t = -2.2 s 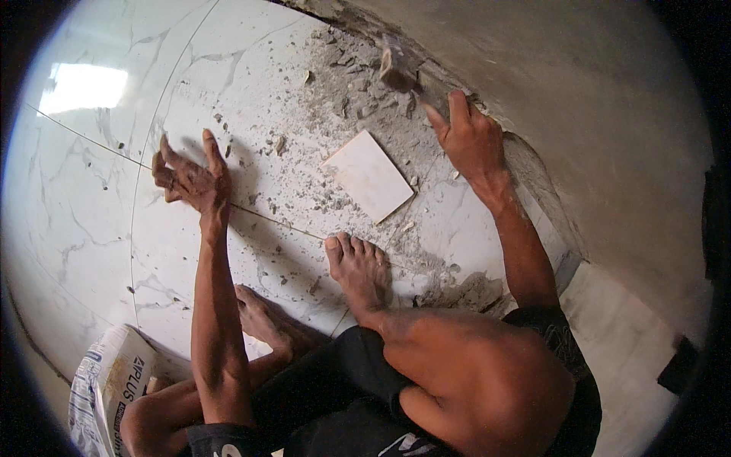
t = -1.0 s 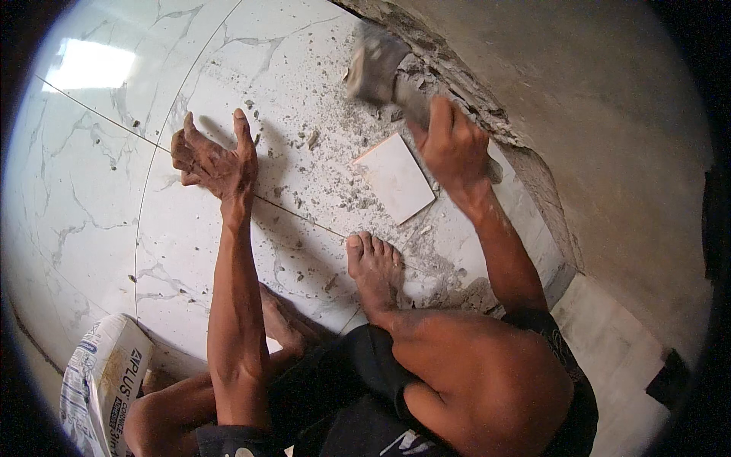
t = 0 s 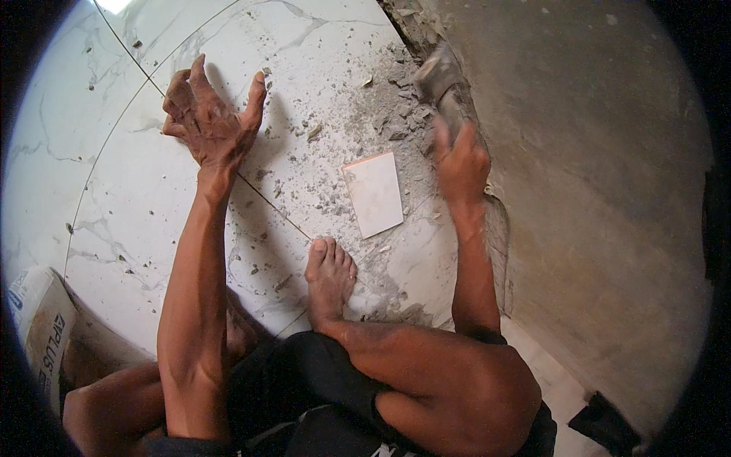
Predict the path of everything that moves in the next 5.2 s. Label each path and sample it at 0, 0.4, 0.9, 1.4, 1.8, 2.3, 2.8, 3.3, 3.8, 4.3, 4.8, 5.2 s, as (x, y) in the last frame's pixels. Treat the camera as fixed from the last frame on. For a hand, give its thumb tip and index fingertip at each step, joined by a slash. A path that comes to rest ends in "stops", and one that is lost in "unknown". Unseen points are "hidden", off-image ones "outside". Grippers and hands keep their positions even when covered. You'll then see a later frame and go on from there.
hatchet with wooden handle: (443, 89) (445, 91) (435, 115) (437, 135) (458, 141) (442, 157) (439, 183) (456, 173) (449, 201) (473, 176) (454, 194) (458, 157)
left hand: (265, 83)/(207, 58) (265, 83)/(207, 57) (266, 84)/(207, 58) (262, 82)/(201, 57) (261, 81)/(201, 56) (252, 80)/(197, 56) (252, 80)/(193, 58) (252, 77)/(193, 57) (248, 79)/(191, 58) stops
right hand: (431, 129)/(453, 134) (432, 129)/(457, 135) (434, 150)/(453, 154) (441, 161)/(460, 165) (445, 168)/(467, 170) (435, 188)/(458, 191) (438, 204)/(459, 201) (449, 202)/(469, 204) (452, 215)/(469, 209) (469, 194)/(479, 196) (460, 203)/(472, 199) (454, 184)/(469, 183)

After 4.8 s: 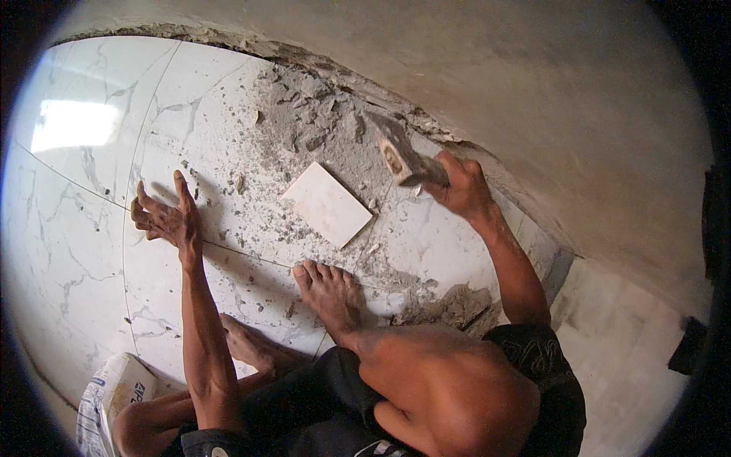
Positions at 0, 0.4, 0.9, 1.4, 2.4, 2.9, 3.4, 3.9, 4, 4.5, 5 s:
hatchet with wooden handle: (411, 162) (398, 122) (385, 129) (368, 141) (370, 167) (388, 118) (368, 132) (336, 136) (345, 123) (338, 96) (428, 145)
left hand: (181, 173)/(141, 183) (183, 173)/(142, 184) (182, 174)/(141, 184) (182, 174)/(143, 183) (184, 177)/(143, 186) (181, 176)/(141, 184) (183, 174)/(142, 183) (184, 175)/(143, 183) (185, 173)/(146, 181) (182, 172)/(144, 180) (359, 132)/(338, 97)
right hand: (419, 168)/(439, 156) (407, 151)/(428, 140) (399, 155)/(417, 142) (385, 168)/(405, 146) (384, 167)/(407, 153) (395, 147)/(417, 137) (383, 150)/(407, 139) (352, 159)/(379, 138) (361, 145)/(385, 131) (356, 123)/(381, 113) (412, 174)/(431, 162)

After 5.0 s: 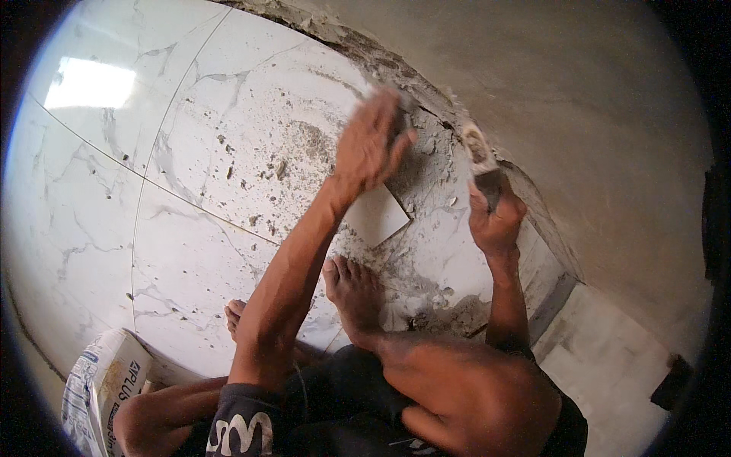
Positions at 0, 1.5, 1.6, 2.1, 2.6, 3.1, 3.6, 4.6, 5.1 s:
hatchet with wooden handle: (482, 163) (530, 173) (491, 175) (444, 165) (452, 145) (436, 166) (443, 137) (447, 124) (441, 154)
gray mortar chunk: (396, 109) (461, 215) (436, 207) (255, 161) (259, 161) (258, 159) (256, 157) (261, 156) (266, 155)
left hand: (413, 136)/(396, 97) (464, 221)/(464, 207) (448, 209)/(451, 190) (270, 151)/(247, 140) (275, 149)/(250, 140) unknown
right hand: (464, 189)/(481, 180) (514, 198)/(512, 198) (486, 196)/(496, 189) (459, 181)/(481, 169) (459, 174)/(479, 163) (451, 178)/(470, 165) (455, 165)/(475, 160) (455, 155)/(477, 146) (447, 174)/(468, 155)

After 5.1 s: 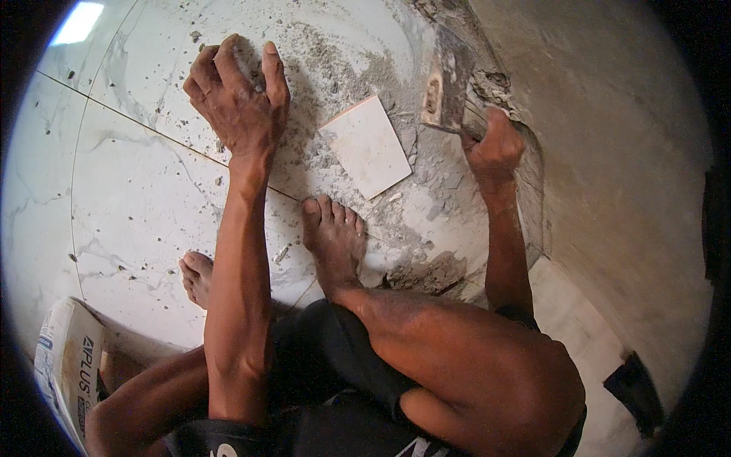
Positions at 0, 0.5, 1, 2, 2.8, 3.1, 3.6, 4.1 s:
hatchet with wooden handle: (455, 97) (479, 83) (472, 116) (459, 46) (450, 44) (459, 44) (461, 84) (452, 149)
left hand: (274, 51)/(238, 37) (273, 51)/(239, 37) (270, 52)/(232, 39) (274, 48)/(238, 36) (275, 48)/(237, 38) (276, 49)/(240, 37) (269, 54)/(233, 39) (383, 184)/(360, 101)
right hand: (457, 119)/(485, 105) (479, 115)/(503, 109) (469, 137)/(496, 128) (466, 82)/(489, 82) (450, 88)/(477, 88) (458, 85)/(484, 83) (463, 109)/(490, 102) (451, 173)/(467, 173)

